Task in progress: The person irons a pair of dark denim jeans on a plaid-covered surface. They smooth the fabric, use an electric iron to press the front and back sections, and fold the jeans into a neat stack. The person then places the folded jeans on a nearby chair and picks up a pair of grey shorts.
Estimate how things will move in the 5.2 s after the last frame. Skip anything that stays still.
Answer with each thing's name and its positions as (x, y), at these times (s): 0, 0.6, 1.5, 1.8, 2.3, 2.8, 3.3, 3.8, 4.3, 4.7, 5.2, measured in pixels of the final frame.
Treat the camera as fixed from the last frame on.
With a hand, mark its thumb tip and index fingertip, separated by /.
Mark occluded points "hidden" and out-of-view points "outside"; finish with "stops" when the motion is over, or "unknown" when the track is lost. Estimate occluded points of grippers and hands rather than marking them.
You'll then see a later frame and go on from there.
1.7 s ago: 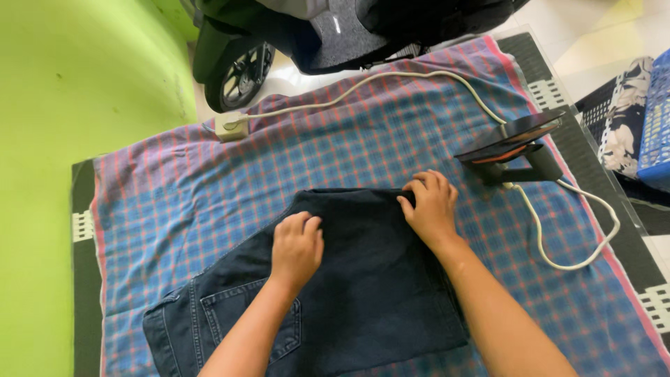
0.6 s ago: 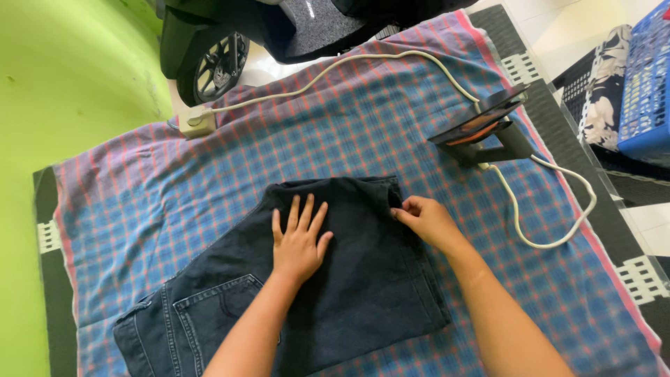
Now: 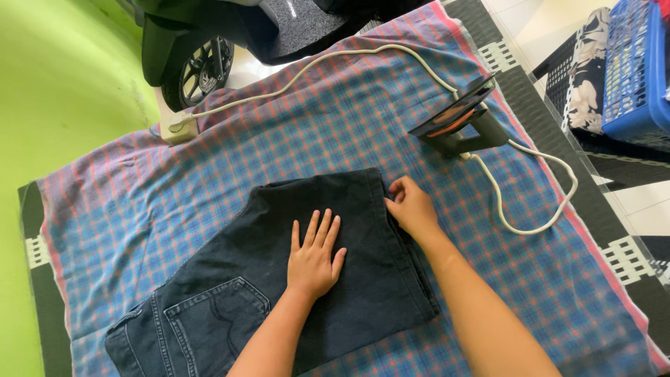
green and black electric iron: (459, 121) (459, 121) (459, 121) (459, 121) (339, 228) (322, 228) (299, 225) (331, 223) (302, 234) (335, 310) (310, 330)
left hand: (344, 249)/(337, 216) (346, 248)/(344, 219) (361, 215)/(362, 185) (397, 225)/(368, 198) (266, 264)/(257, 242) (266, 272)/(248, 245) (265, 272)/(247, 245) (265, 274)/(246, 245) (264, 273)/(247, 245) (267, 274)/(250, 245) (214, 332)/(190, 307)
right hand: (382, 200)/(392, 193) (380, 185)/(387, 179) (377, 235)/(389, 202) (451, 163)/(484, 146) (337, 227)/(353, 214) (314, 213)/(332, 206) (291, 214)/(311, 201) (325, 217)/(343, 202) (292, 238)/(313, 219) (335, 330)/(348, 305) (307, 340)/(320, 316)

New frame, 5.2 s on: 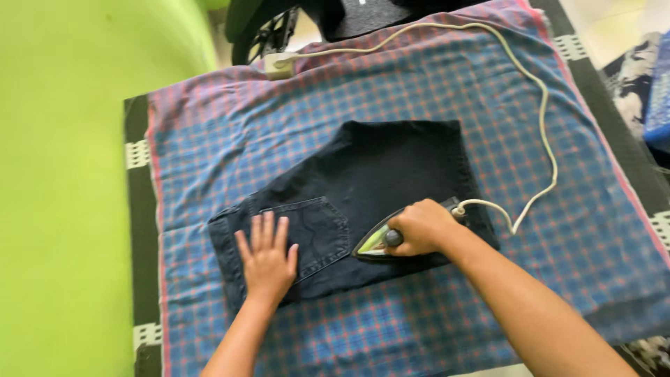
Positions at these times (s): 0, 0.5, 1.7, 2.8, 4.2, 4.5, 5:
green and black electric iron: (403, 235) (363, 266) (357, 199) (395, 191) (429, 131) (430, 129) (432, 138)
left hand: (295, 247)/(279, 220) (245, 270)/(231, 286) (309, 247)/(292, 219) (308, 242)/(296, 216) (391, 260)/(384, 234) (389, 265)/(383, 237) (385, 263)/(378, 238)
right hand: (387, 254)/(398, 239) (358, 278)/(365, 253) (342, 191)/(369, 184) (385, 188)/(403, 181) (401, 141)/(418, 125) (405, 130)/(421, 114) (409, 141)/(426, 124)

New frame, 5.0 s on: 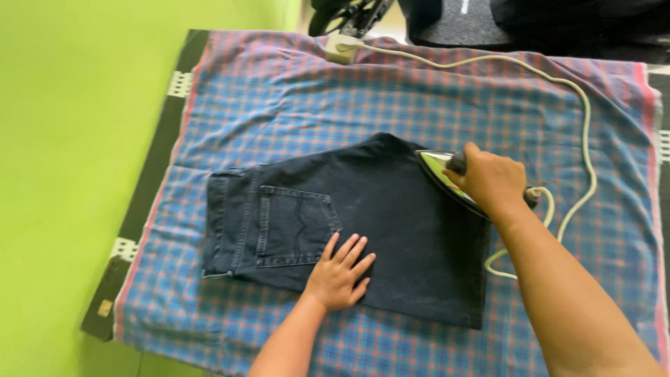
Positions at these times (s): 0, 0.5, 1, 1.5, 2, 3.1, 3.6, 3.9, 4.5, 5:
green and black electric iron: (466, 180) (297, 219) (284, 236) (386, 288) (381, 174) (412, 255) (470, 275) (477, 279) (661, 220) (590, 218)
left hand: (366, 279)/(370, 253) (224, 249)/(206, 255) (244, 245)/(238, 248) (242, 245)/(232, 248) (333, 223)/(325, 198) (339, 225)/(333, 198) (346, 232)/(341, 206) (396, 305)/(394, 290) (449, 306)/(453, 305) (435, 320)/(441, 301)
right hand: (444, 173)/(470, 163) (278, 228)/(297, 209) (266, 242)/(286, 227) (363, 291)/(386, 276) (364, 190)/(383, 177) (398, 269)/(409, 251) (449, 261)/(477, 262) (458, 264)/(486, 259) (668, 233)/outside (538, 240)/(552, 238)

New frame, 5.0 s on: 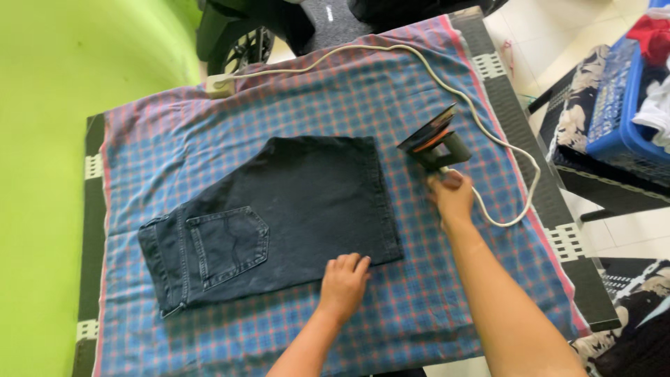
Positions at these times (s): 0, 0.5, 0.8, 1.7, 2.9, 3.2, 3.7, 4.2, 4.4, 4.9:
dark denim jeans: (277, 220) (267, 219) (230, 211) (192, 204) (298, 212) (297, 214) (274, 197) (277, 206) (273, 205) (280, 205)
left hand: (367, 276)/(365, 258) (300, 288)/(285, 262) (235, 250)/(228, 245) (28, 220)/(65, 212) (246, 263)/(248, 265) (247, 259)/(244, 262) (217, 235)/(221, 242) (224, 233)/(229, 245) stops
right hand: (427, 179)/(438, 174) (359, 214)/(365, 211) (255, 140)/(247, 138) (315, 173)/(295, 173) (375, 207)/(379, 209) (369, 210)/(380, 208) (342, 189)/(347, 181) (335, 182)/(351, 178) (294, 199)/(289, 172) (269, 183)/(264, 160)

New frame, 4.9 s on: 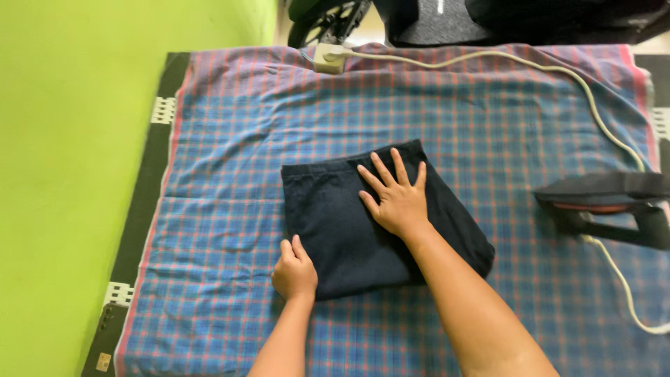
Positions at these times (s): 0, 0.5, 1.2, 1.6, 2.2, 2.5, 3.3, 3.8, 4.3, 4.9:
green and black electric iron: (607, 206) (607, 206) (574, 176) (378, 235) (329, 196) (326, 196) (350, 278) (445, 263) (395, 180) (351, 176)
left hand: (296, 237)/(294, 251) (294, 235)/(290, 250) (296, 235)/(292, 249) (294, 239)/(297, 252) (298, 243)/(297, 253) (310, 287)/(298, 285) (311, 277)/(303, 276) (305, 264)/(293, 261) (291, 214)/(285, 223) (287, 212)/(287, 222)
right hand: (362, 194)/(361, 165) (461, 236)/(476, 210) (562, 198)/(584, 202) (354, 241)/(371, 233) (308, 198)/(323, 179) (307, 195)/(323, 174) (329, 275)/(351, 265) (425, 248)/(455, 243) (372, 183)/(388, 172) (330, 186)/(343, 170)

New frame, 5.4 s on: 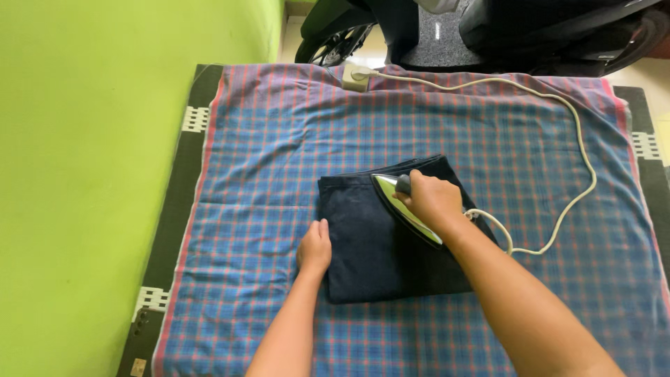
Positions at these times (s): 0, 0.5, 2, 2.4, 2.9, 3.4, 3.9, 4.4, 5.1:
dark denim jeans: (400, 236) (400, 236) (400, 236) (392, 235) (397, 245) (491, 185) (382, 227) stops
green and black electric iron: (414, 207) (348, 198) (471, 215) (480, 213) (522, 213) (533, 243) (514, 209) (398, 212) (394, 206)
left hand: (326, 222)/(322, 232) (336, 245)/(325, 249) (375, 223)/(365, 194) (414, 185)/(404, 155) (413, 191)/(403, 181) (417, 180)/(432, 146) (312, 265)/(307, 262) (330, 262)/(333, 270) (332, 254)/(330, 259)
right hand: (391, 195)/(413, 188) (331, 188)/(351, 180) (458, 195)/(483, 190) (466, 196)/(489, 190) (509, 198)/(531, 193) (514, 191)/(522, 187) (498, 192)/(518, 184) (380, 218)/(396, 204) (381, 215)/(394, 199)

